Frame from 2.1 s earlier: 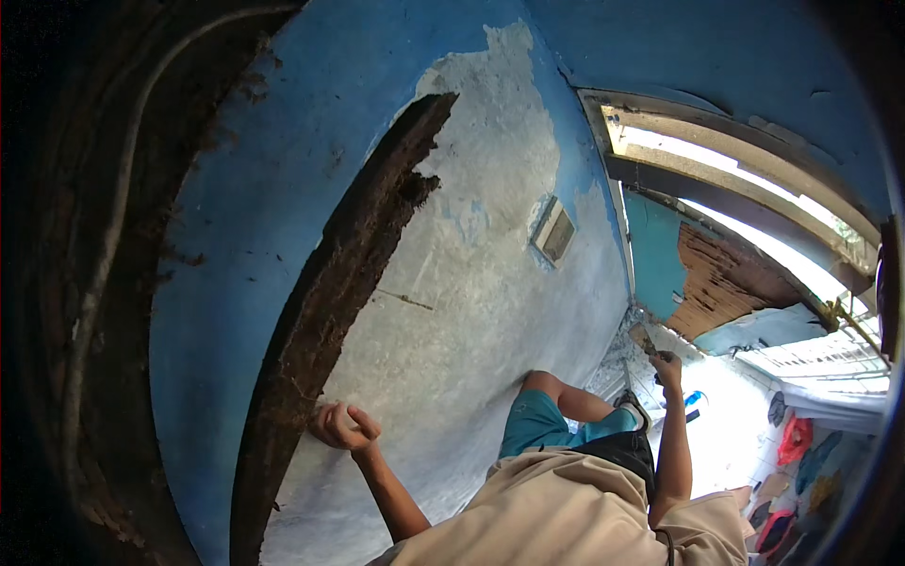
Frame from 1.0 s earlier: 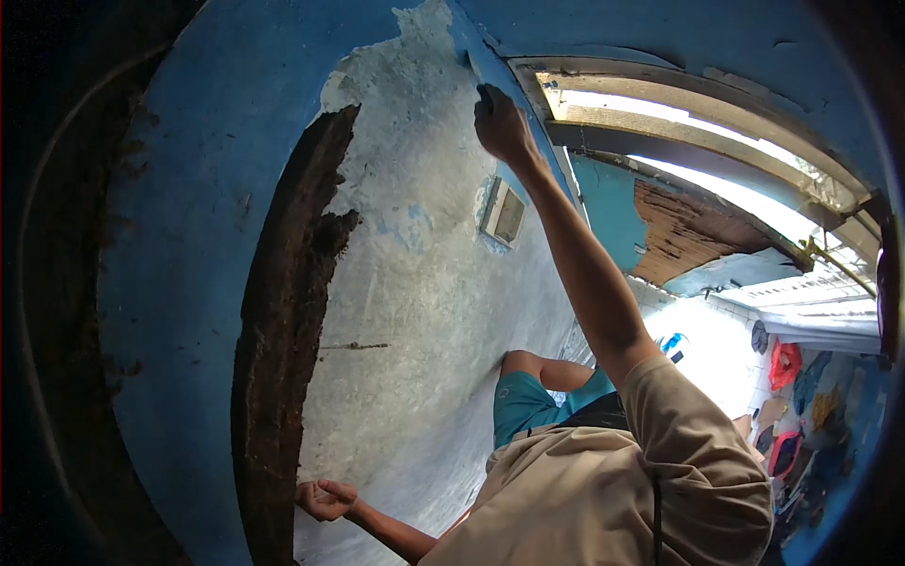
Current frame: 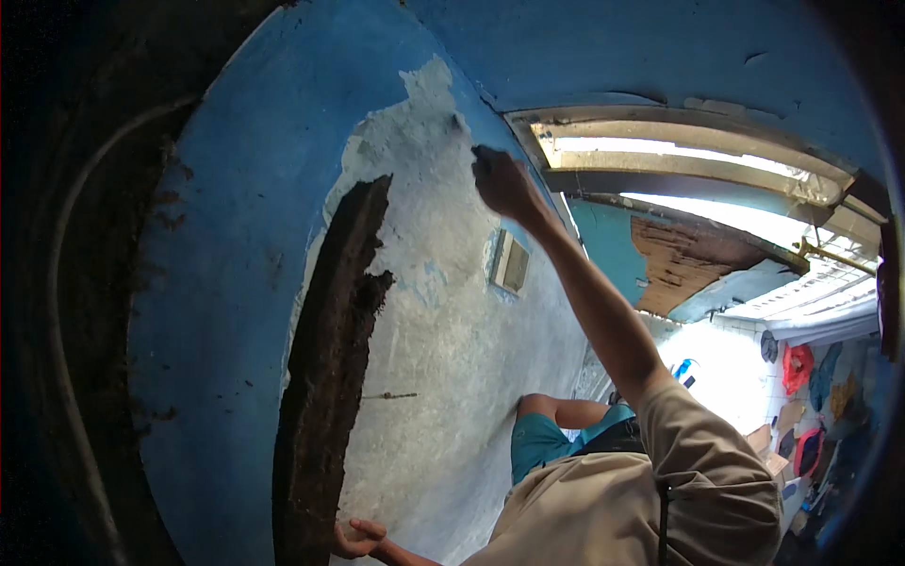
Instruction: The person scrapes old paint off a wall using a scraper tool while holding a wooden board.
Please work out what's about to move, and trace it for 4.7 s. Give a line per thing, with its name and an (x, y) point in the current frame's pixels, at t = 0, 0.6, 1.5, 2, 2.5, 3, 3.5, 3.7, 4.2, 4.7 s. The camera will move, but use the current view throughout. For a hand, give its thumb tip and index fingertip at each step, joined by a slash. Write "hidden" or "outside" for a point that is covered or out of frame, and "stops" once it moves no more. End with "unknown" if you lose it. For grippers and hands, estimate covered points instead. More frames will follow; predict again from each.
metal paint scraper: (471, 143) (466, 109) (468, 115) (482, 110) (483, 109) (474, 118) (472, 112) (484, 100) (468, 108) (468, 102)
right hand: (481, 159)/(476, 156) (475, 132)/(475, 130) (466, 102)/(491, 116) (492, 120)/(500, 127) (486, 126)/(495, 126) (481, 121)/(490, 127) (477, 125)/(482, 133) (488, 114)/(492, 121) (485, 116)/(487, 125) (471, 119)/(474, 117)

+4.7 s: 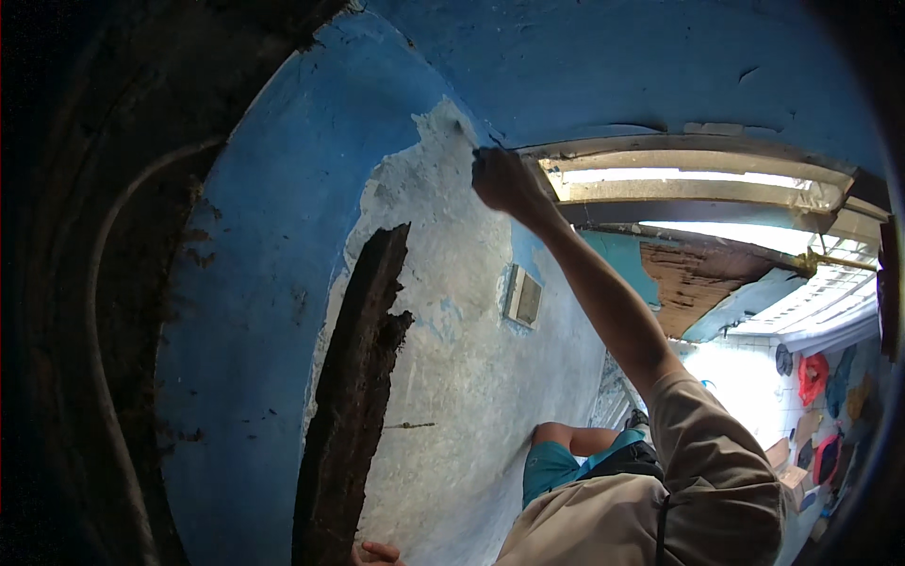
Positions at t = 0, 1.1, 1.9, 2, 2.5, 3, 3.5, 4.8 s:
metal paint scraper: (472, 144) (504, 146) (701, 457) (696, 465) (683, 410) (689, 443) (687, 427) (538, 245)
right hand: (476, 161)/(478, 159) (500, 163)/(503, 170) (704, 444)/(696, 460) (701, 451)/(693, 469) (684, 412)/(684, 401) (691, 442)/(686, 454) (686, 425)/(683, 435) (561, 249)/(563, 242)

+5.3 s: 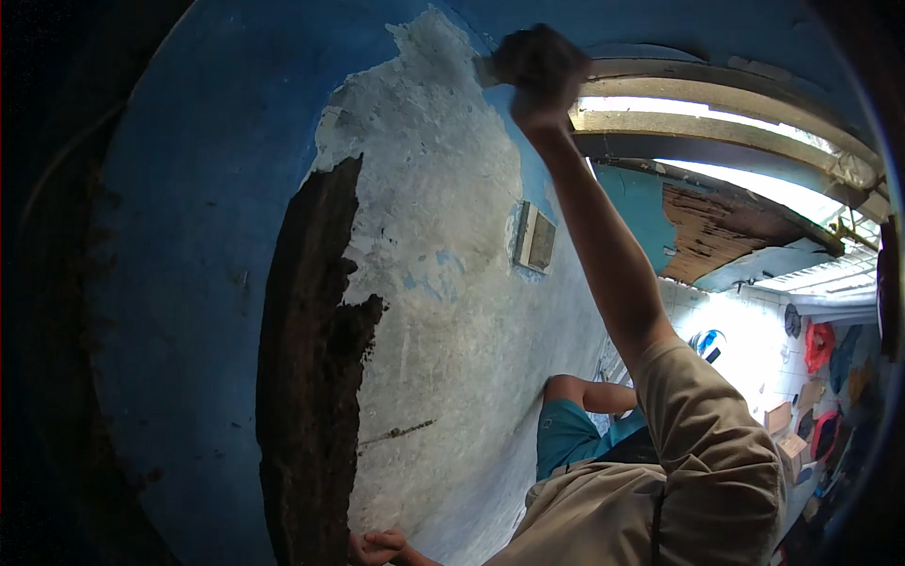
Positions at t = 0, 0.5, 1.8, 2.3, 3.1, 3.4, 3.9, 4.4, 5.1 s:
metal paint scraper: (495, 68) (479, 72) (487, 53) (483, 54) (494, 76) (499, 63) (490, 79) (479, 75) (503, 63)
right hand: (525, 37)/(530, 71) (544, 33)/(521, 60) (567, 3)/(543, 35) (528, 15)/(516, 46) (528, 30)/(523, 55) (557, 22)/(544, 44) (523, 36)/(516, 59) (508, 22)/(499, 48) (560, 8)/(541, 38)

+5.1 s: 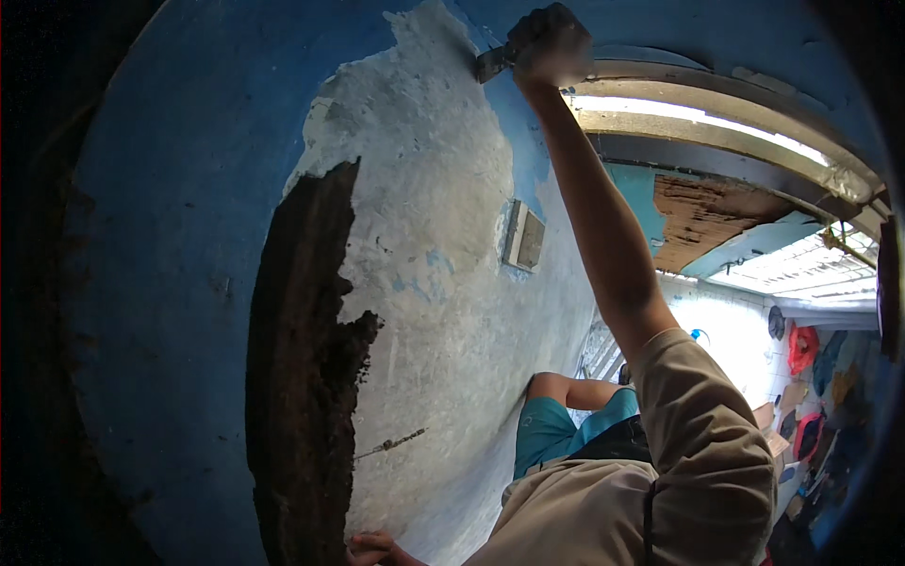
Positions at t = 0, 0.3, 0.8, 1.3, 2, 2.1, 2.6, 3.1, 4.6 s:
metal paint scraper: (503, 58) (572, 174) (612, 352) (622, 322) (500, 120) (502, 97) (493, 102) (470, 105) (473, 101)
right hand: (568, 5)/(545, 34) (611, 123)/(604, 133) (632, 312)/(622, 316) (650, 315)/(639, 324) (510, 154)/(504, 117) (509, 141)/(506, 107) (507, 129)/(497, 104) (484, 137)/(477, 121) (492, 132)/(485, 113)

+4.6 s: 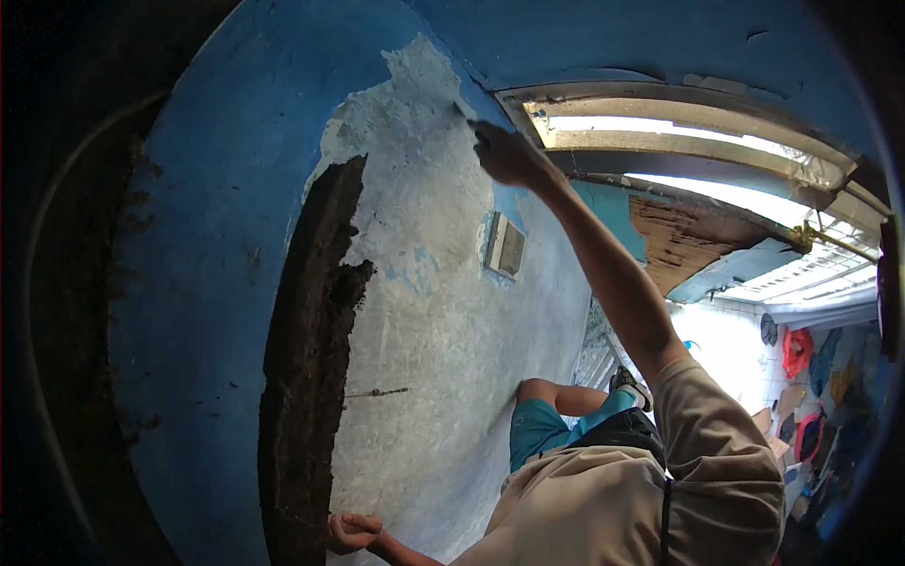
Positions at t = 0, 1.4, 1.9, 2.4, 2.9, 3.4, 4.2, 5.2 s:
metal paint scraper: (468, 120) (464, 136) (461, 150) (460, 111) (456, 130) (447, 134) (437, 114) (439, 223)
right hand: (484, 147)/(479, 131) (473, 171)/(468, 144) (480, 183)/(470, 157) (475, 141)/(466, 116) (467, 162)/(460, 135) (462, 169)/(455, 138) (457, 159)/(446, 125) (449, 248)/(439, 220)

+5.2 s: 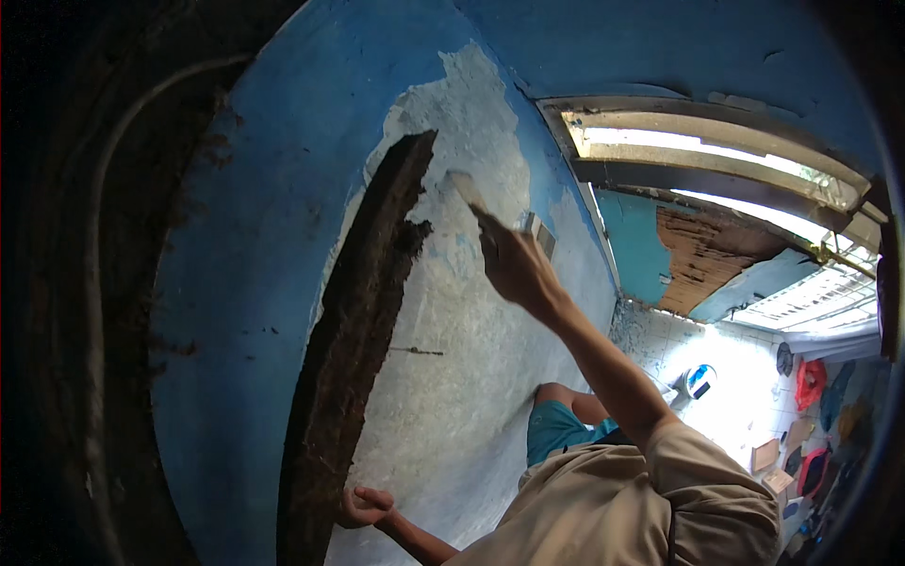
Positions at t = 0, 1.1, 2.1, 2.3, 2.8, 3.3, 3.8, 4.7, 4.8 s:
metal paint scraper: (478, 209) (475, 157) (481, 284) (477, 249) (471, 258) (589, 311) (664, 338) (672, 344) (674, 344)
left hand: (355, 490)/(343, 491) (352, 483)/(342, 483) (351, 484)/(342, 484) (352, 490)/(343, 489) (348, 486)/(338, 487) (355, 485)/(344, 485) (355, 486)/(344, 486) (359, 494)/(348, 496) (397, 495)/(383, 496)
right hand: (486, 233)/(478, 208) (488, 182)/(478, 162) (492, 314)/(484, 282) (485, 288)/(480, 260) (482, 289)/(474, 260) (596, 320)/(592, 307) (668, 345)/(664, 341) (675, 350)/(671, 347) (678, 351)/(674, 348)

